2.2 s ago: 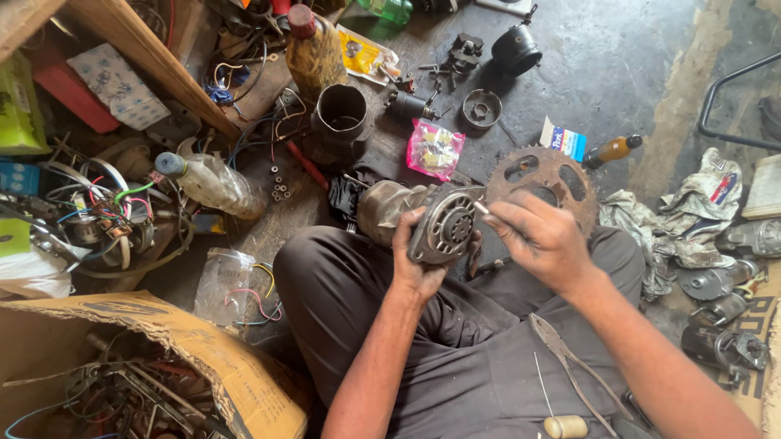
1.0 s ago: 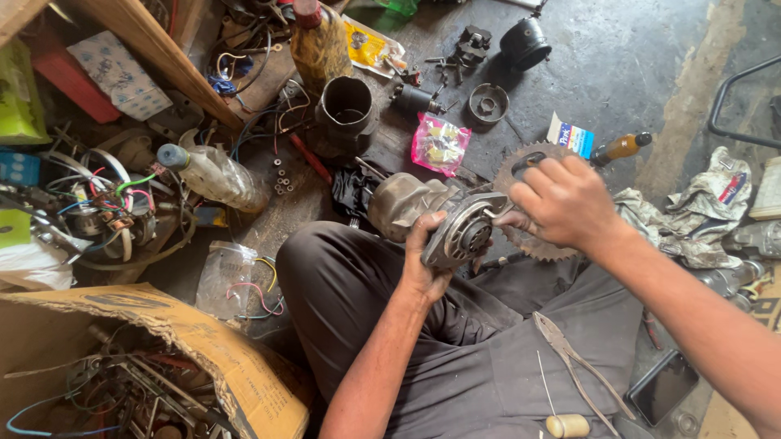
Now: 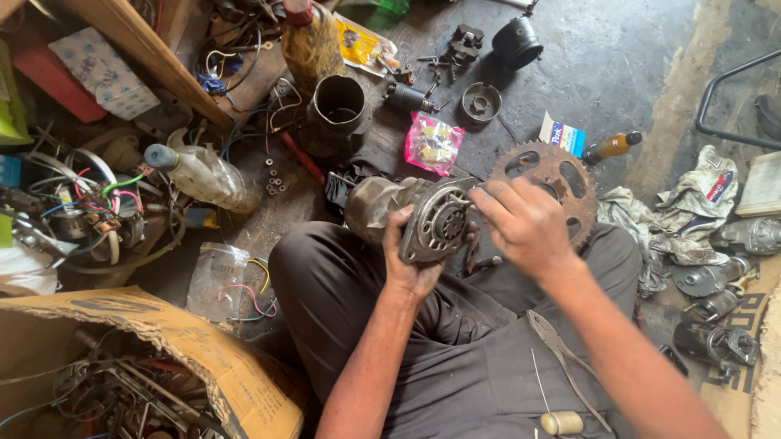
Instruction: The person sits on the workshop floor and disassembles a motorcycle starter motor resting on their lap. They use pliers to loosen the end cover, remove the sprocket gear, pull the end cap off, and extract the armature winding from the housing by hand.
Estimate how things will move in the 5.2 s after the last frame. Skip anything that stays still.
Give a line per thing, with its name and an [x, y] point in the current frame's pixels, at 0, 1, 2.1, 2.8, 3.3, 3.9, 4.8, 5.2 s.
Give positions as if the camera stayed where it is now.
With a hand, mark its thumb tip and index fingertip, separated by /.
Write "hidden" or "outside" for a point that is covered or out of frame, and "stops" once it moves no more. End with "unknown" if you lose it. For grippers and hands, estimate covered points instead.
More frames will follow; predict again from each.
small L-shaped metal wrench: [469, 204] [475, 191] [465, 209] [472, 235] [474, 221] stops
left hand: [402, 210]/[448, 198] [406, 208]/[459, 204] [400, 209]/[449, 199] [385, 209]/[433, 193] [394, 209]/[437, 194] stops
right hand: [488, 214]/[480, 194] [505, 201]/[475, 177] [464, 215]/[469, 196] [483, 242]/[472, 226] [498, 233]/[468, 222] [500, 229]/[472, 220] [495, 239]/[475, 214] [502, 235]/[476, 214]

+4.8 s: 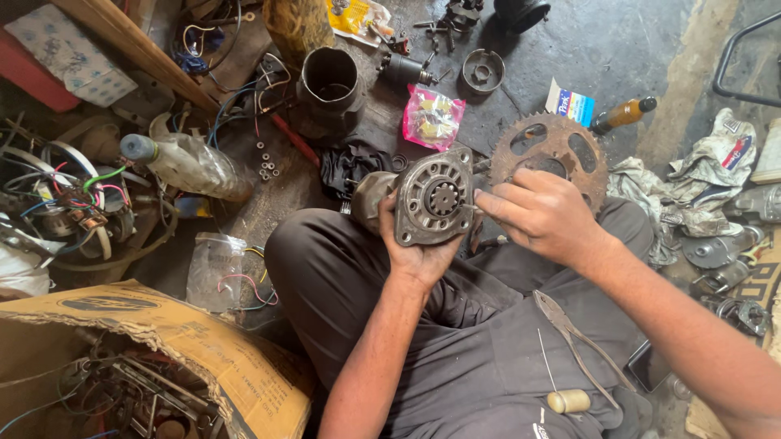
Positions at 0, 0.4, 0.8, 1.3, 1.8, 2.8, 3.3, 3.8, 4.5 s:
small L-shaped metal wrench: [475, 209] [474, 209] [474, 209] [477, 218] [480, 214] [469, 208] [458, 221] stops
right hand: [500, 221]/[479, 196] [508, 217]/[479, 196] [510, 215]/[479, 200] [483, 211]/[490, 198] [467, 205]/[504, 199] [506, 210]/[478, 192] [486, 238]/[462, 211] [488, 229]/[465, 206] [460, 232]/[462, 219]

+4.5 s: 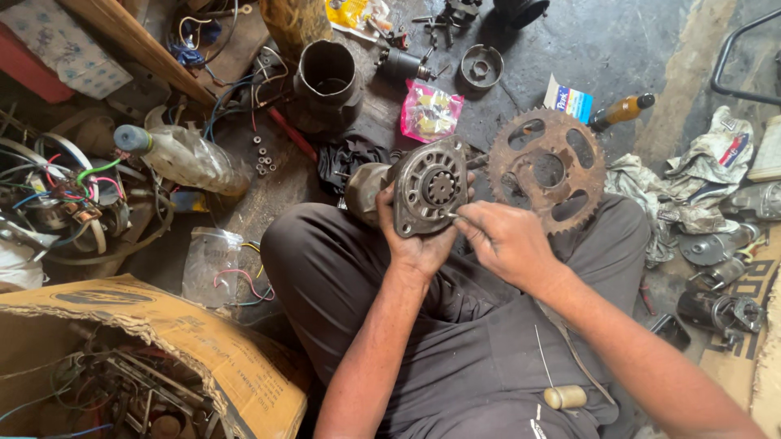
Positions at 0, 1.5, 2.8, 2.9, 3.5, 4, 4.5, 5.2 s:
metal starter motor housing: [415, 188] [410, 182] [420, 188] [418, 187] [411, 190] [394, 185] [425, 194] [407, 194]
small L-shaped metal wrench: [456, 217] [459, 211] [465, 210] [463, 217] [461, 223] [447, 221] [466, 240] [687, 202]
left hand: [388, 184]/[437, 159] [384, 177]/[430, 150] [393, 182]/[433, 164] [391, 182]/[438, 161] [403, 182]/[439, 164] [394, 179]/[413, 166] [393, 190]/[445, 164] [395, 193]/[421, 182]
right hand: [458, 226]/[461, 214] [463, 220]/[463, 213] [473, 220]/[466, 200] [474, 225]/[466, 203] [451, 211]/[465, 217] [443, 209]/[449, 210] [457, 245]/[465, 236] [678, 196]/[686, 190]

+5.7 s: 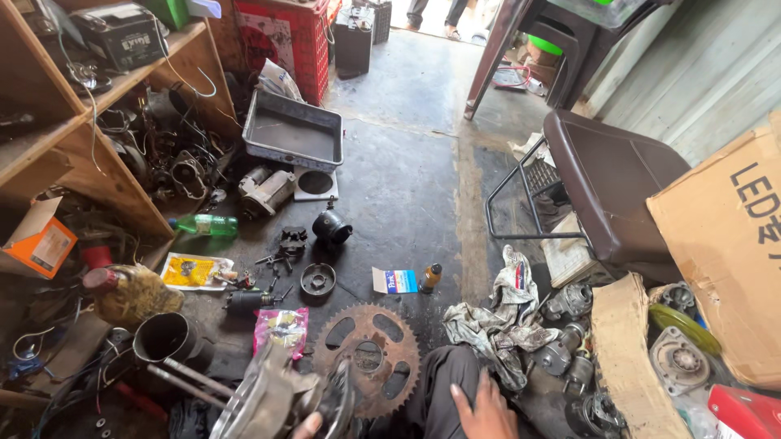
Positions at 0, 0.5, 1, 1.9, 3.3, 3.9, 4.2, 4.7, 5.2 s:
metal starter motor housing: [283, 402] [332, 348] [321, 377] [351, 364] [343, 351] [343, 351] [344, 350] [342, 356] [340, 356]
rusty metal pliers: outside outside outside outside outside [419, 416] stops
left hand: [297, 362]/[321, 358] [336, 370]/[365, 349] [323, 385]/[351, 367] [347, 356]/[376, 351] [327, 354]/[364, 335] [329, 353]/[364, 335] [333, 355]/[362, 338] [336, 360]/[369, 340] [335, 364]/[367, 343]
right hand: [450, 379]/[486, 355] [443, 408]/[443, 373] [376, 427]/[395, 390] [441, 396]/[441, 389] outside outside/[437, 421] outside/[434, 424] outside/[436, 437] outside/[432, 420]

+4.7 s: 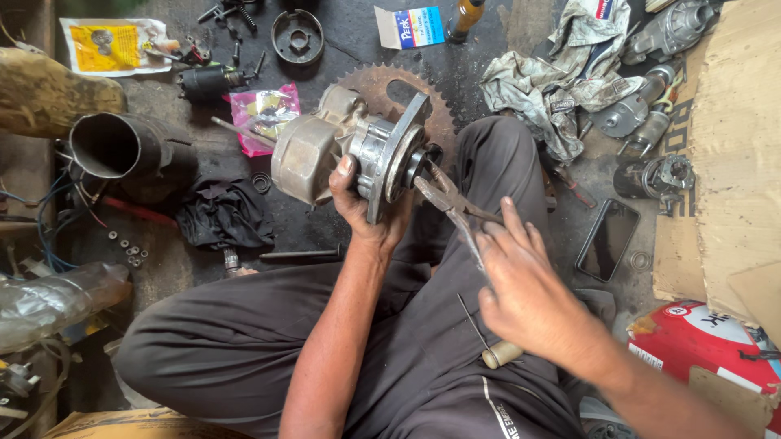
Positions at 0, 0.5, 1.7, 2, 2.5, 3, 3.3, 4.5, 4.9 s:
metal starter motor housing: [350, 152] [348, 152] [344, 155] [343, 154] [348, 155] [345, 155] [344, 156] [342, 156] [368, 161]
rusty metal pliers: [458, 210] [456, 207] [469, 222] [462, 222] [462, 215] [458, 209] [457, 212] [459, 219] [521, 206]
left hand: [342, 160]/[385, 125] [343, 164]/[383, 129] [336, 163]/[377, 127] [336, 163]/[384, 124] [339, 163]/[383, 128] [340, 168]/[382, 127] [343, 170]/[383, 132] [349, 168]/[388, 133] [387, 184]/[397, 157]
right hand: [489, 289]/[479, 231] [497, 281]/[476, 217] [506, 283]/[455, 254] [517, 275]/[463, 247] [525, 271]/[463, 237] [549, 292]/[448, 240] [537, 294]/[455, 251] [501, 280]/[465, 252] [543, 248]/[534, 226]

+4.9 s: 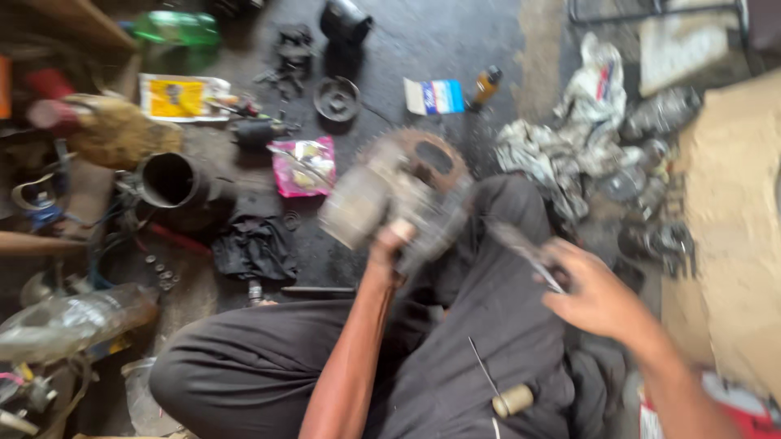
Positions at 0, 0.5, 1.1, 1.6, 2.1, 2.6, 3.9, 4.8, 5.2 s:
metal starter motor housing: [393, 207] [476, 249] [508, 274] [543, 303] [551, 282] [460, 193] [476, 205] [387, 171] [414, 186]
rusty metal pliers: [531, 256] [558, 246] hidden hidden hidden hidden hidden hidden hidden
left hand: [409, 229]/[418, 206] [485, 276]/[468, 213] [496, 295]/[468, 220] [510, 325]/[482, 241] [513, 320]/[471, 242] [453, 220]/[421, 171] [430, 206]/[404, 161] [348, 227]/[352, 146] [261, 300]/[219, 298]
right hand: [551, 297]/[543, 277] [546, 248]/[537, 234] [528, 249]/[529, 230] [513, 279]/[523, 253] [519, 269]/[540, 241] [522, 247]/[555, 227] [488, 136]/[500, 120] [464, 411]/[456, 369] [477, 397]/[466, 379]

